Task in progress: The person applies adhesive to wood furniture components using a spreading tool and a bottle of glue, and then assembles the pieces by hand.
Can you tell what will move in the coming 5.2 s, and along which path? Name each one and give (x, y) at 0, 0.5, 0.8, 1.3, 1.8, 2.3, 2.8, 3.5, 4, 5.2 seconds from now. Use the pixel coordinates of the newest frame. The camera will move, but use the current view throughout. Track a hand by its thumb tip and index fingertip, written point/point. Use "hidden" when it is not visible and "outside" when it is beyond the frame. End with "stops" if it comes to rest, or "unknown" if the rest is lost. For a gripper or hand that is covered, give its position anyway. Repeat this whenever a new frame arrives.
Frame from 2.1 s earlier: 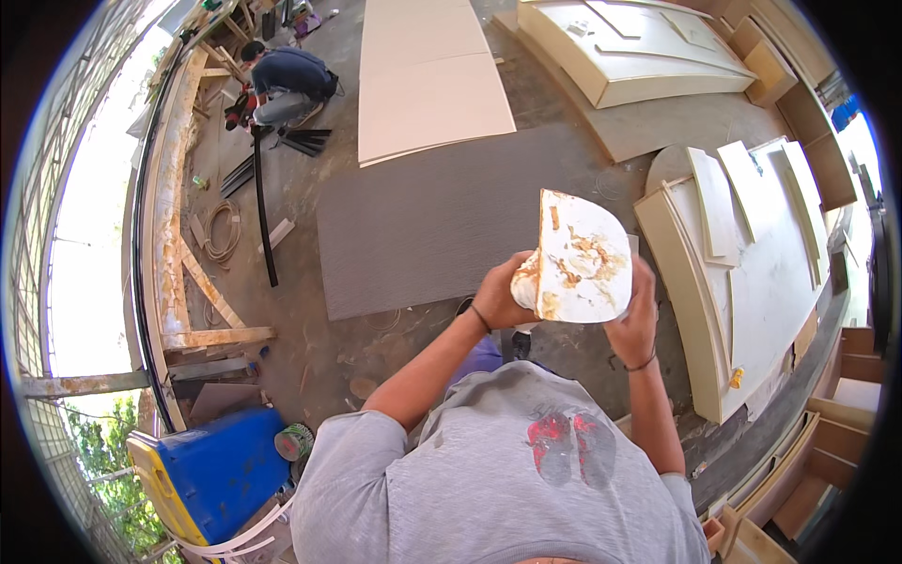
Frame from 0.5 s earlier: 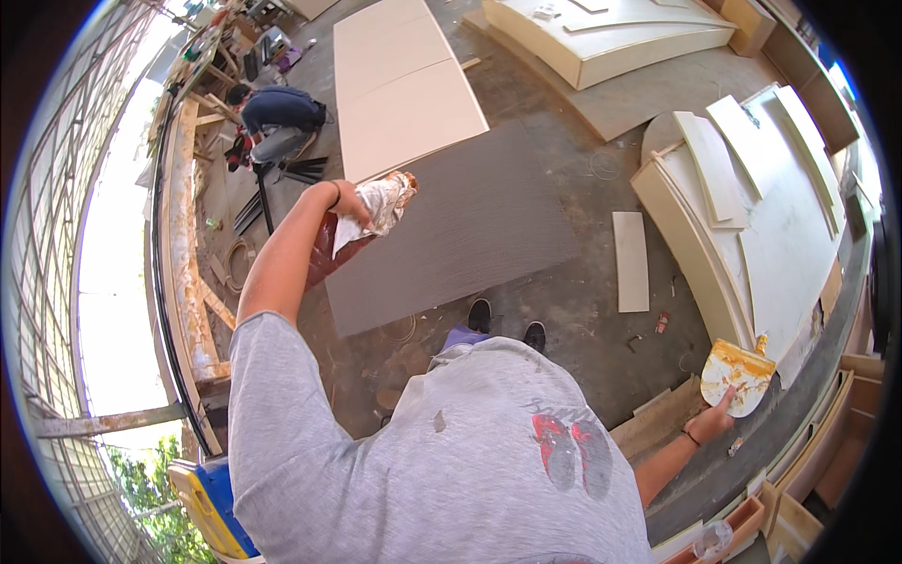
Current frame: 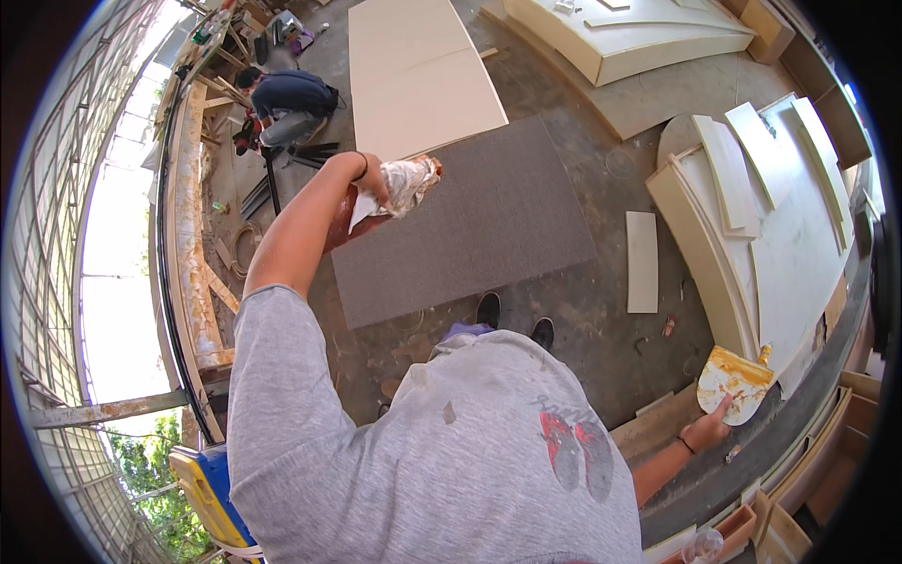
glue bottle wrapped in white rag: (381, 197) (366, 212) (333, 245) (359, 238) (404, 243) (397, 251) (390, 286) (458, 391) (463, 385) (452, 353)
white plastic glue spreader: (734, 385) (736, 377) (737, 346) (694, 269) (478, 156) (467, 158) (478, 192) (549, 188) (550, 201) (564, 207)
left hand: (380, 207)/(371, 191) (373, 221)/(370, 202) (339, 256)/(331, 236) (366, 247)/(347, 215) (417, 253)/(384, 225) (407, 262)/(375, 243) (408, 291)/(371, 287) (460, 382)/(452, 404) (471, 354)/(470, 371) (455, 314)/(443, 325)
right hand: (730, 396)/(727, 395) (733, 388)/(731, 386) (735, 356)/(737, 352) (695, 283)/(697, 270) (502, 170)/(493, 154) (486, 169)/(475, 157) (498, 195)/(484, 190) (554, 190)/(556, 179) (558, 199)/(554, 193) (577, 205)/(573, 196)

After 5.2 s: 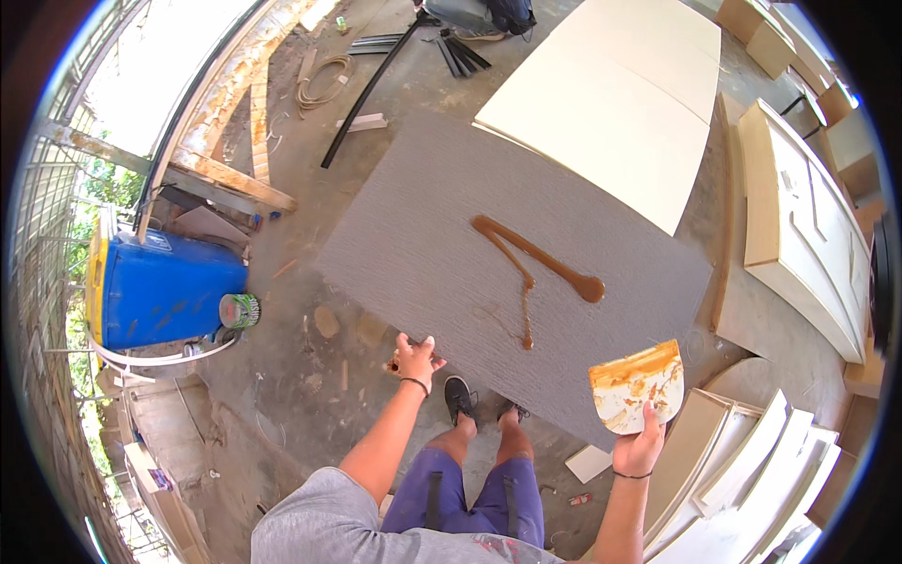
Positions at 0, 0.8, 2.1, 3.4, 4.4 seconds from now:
white plastic glue spreader: (637, 386) (663, 326) (519, 216) (438, 250) (476, 264)
gray laminate sheet: (519, 265) (529, 276) (522, 257) (532, 263) (538, 266)
left hand: (431, 340)/(412, 335) (431, 318)/(418, 321) (470, 341)/(465, 349) (511, 360)/(503, 365) (525, 372)/(521, 374)
right hand: (650, 406)/(657, 383) (656, 338)/(668, 327) (506, 224)/(515, 207) (454, 300)/(439, 274) (500, 297)/(482, 276)

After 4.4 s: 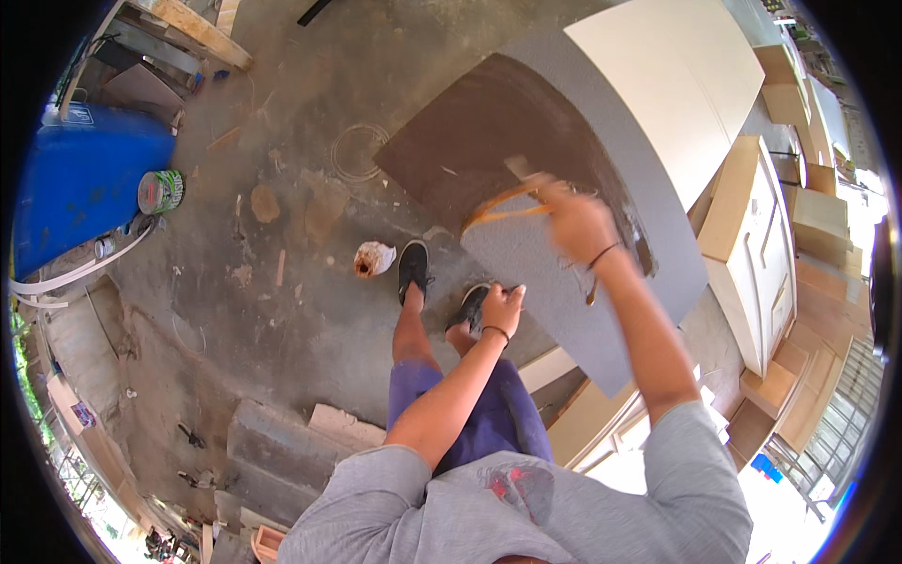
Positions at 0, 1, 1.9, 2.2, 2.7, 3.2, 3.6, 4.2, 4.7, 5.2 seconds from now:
white plastic glue spreader: (527, 176) (576, 213) (589, 235) (501, 313) (512, 340) (594, 283) (619, 210) (633, 225) (533, 307) (613, 221)
gray laminate sheet: (557, 190) (547, 191) (558, 205) (562, 202) (566, 211) (564, 192) (551, 188) (556, 179) (545, 181) (547, 182)
left hand: (520, 290)/(510, 290) (541, 312)/(529, 325) (571, 335)/(563, 339) (567, 333)/(558, 338) (587, 354)/(572, 356) (560, 326)/(548, 329) (562, 335)/(553, 338) (553, 327)/(542, 327) (560, 331)/(548, 325) (556, 331)/(548, 343)
right hand: (547, 219)/(529, 190) (601, 260)/(590, 231) (602, 268)/(592, 240) (539, 328)/(514, 303) (534, 352)/(512, 330) (605, 296)/(589, 270) (628, 235)/(619, 215) (630, 249)/(618, 224) (567, 322)/(542, 303) (629, 253)/(614, 230)

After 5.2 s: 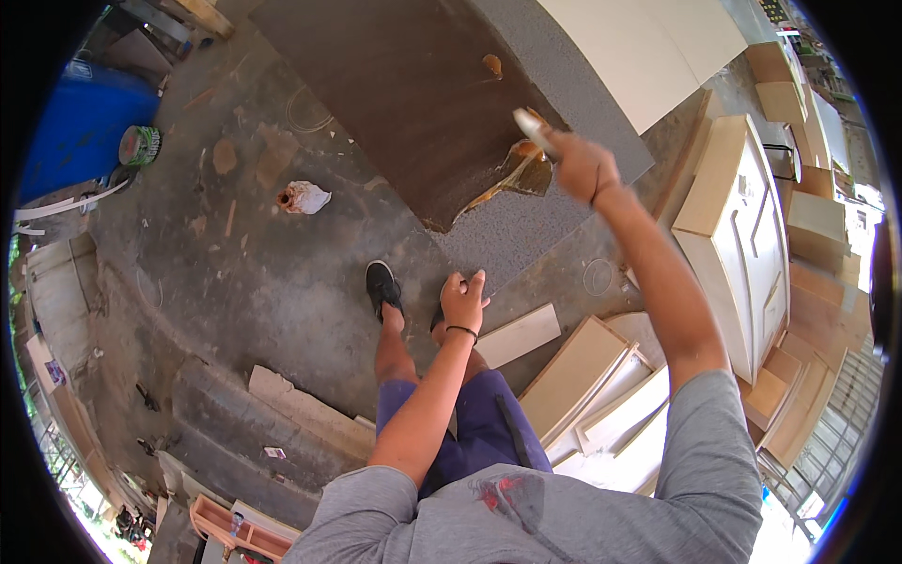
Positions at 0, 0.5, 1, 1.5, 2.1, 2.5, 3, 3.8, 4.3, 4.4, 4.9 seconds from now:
white plastic glue spreader: (536, 133) (428, 272) (529, 163) (473, 274) (521, 233) (518, 196) (542, 168) (566, 157) (562, 180) (543, 157) (621, 155)
left hand: (480, 272)/(470, 287) (481, 279)/(479, 287) (483, 281)/(479, 290) (406, 232)/(415, 228) (461, 276)/(460, 271) (471, 285)/(462, 272) (482, 299)/(448, 270) (491, 299)/(437, 262) (479, 297)/(426, 262) (482, 298)/(429, 262) (457, 305)/(411, 270)
right hand: (559, 169)/(540, 144) (467, 280)/(435, 257) (556, 207)/(534, 175) (490, 297)/(465, 274) (545, 237)/(516, 219) (550, 219)/(519, 196) (578, 189)/(541, 172) (602, 180)/(567, 161) (603, 207)/(565, 185) (576, 191)/(545, 163) (638, 157)/(627, 155)

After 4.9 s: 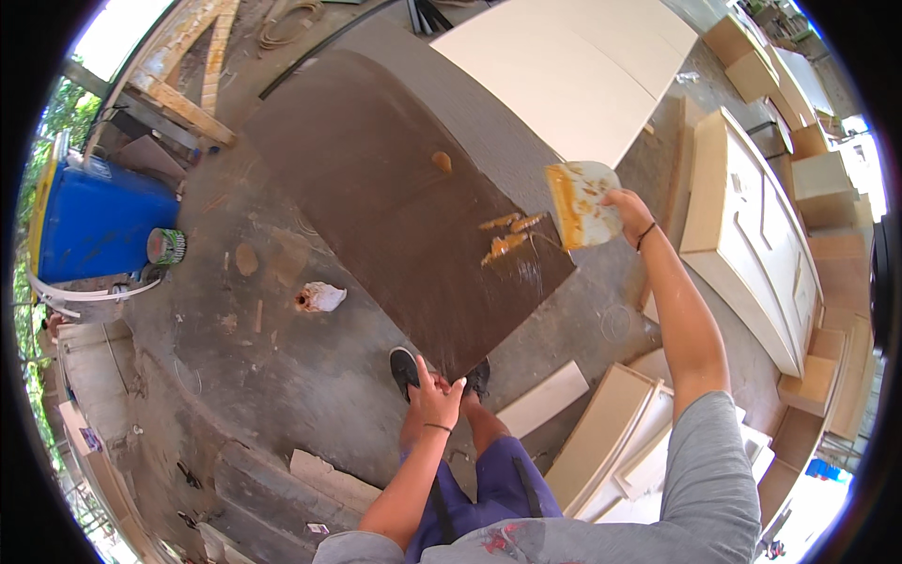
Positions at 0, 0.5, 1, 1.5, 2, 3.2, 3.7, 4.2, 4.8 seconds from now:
white plastic glue spreader: (584, 204) (566, 271) (480, 376) (489, 327) (485, 315) (490, 167) (361, 137) (243, 222) (412, 174)
gray laminate sheet: (416, 190) (401, 195) (420, 186) (430, 209) (448, 206) (446, 203) (426, 189) (435, 206) (449, 197)
left hand: (461, 382)/(414, 357) (394, 387)/(364, 361) (389, 379)/(388, 373) (387, 365)/(381, 370) (300, 294)/(300, 292) (339, 230)/(329, 230) (352, 241)/(338, 236) (373, 256)/(365, 247) (411, 287)/(407, 300)
right hand: (600, 201)/(590, 202) (585, 266)/(572, 260) (507, 374)/(491, 364) (513, 331)/(497, 314) (509, 328)/(492, 306) (481, 191)/(495, 164) (356, 160)/(367, 143) (266, 235)/(256, 217) (410, 206)/(407, 170)

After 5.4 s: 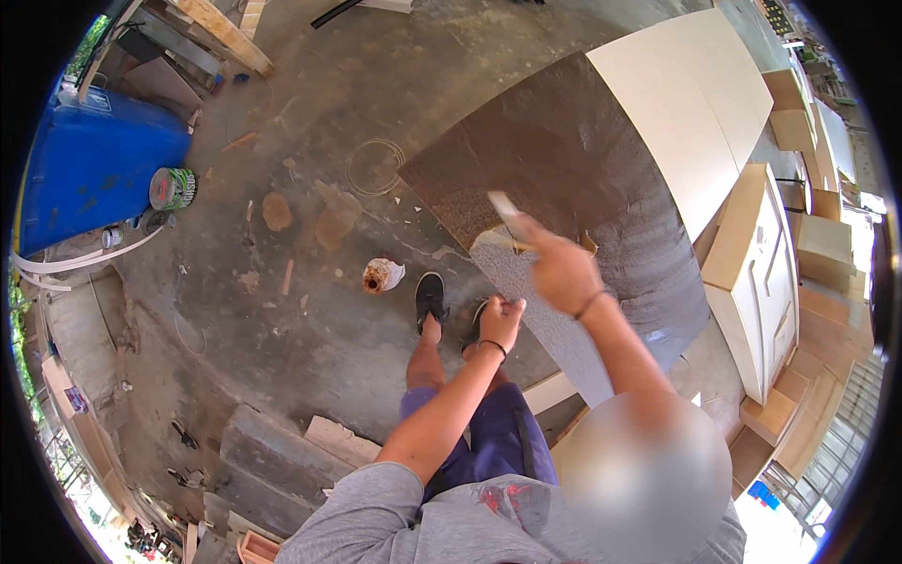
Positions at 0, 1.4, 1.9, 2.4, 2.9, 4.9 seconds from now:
white plastic glue spreader: (507, 214) (602, 255) (616, 246) (474, 299) (514, 269) (493, 344)
gray laminate sheet: (571, 219) (573, 225) (564, 215) (566, 216) (546, 207) (556, 200)
left hand: (527, 305)/(523, 310) (535, 324)/(529, 331) (528, 316)/(520, 323) (544, 326)/(532, 325) (533, 331)/(523, 333) (560, 349)/(552, 346)
right hand: (541, 261)/(524, 219) (596, 295)/(587, 256) (612, 270)/(615, 238) (514, 329)/(489, 287) (532, 306)/(518, 270) (521, 374)/(504, 338)

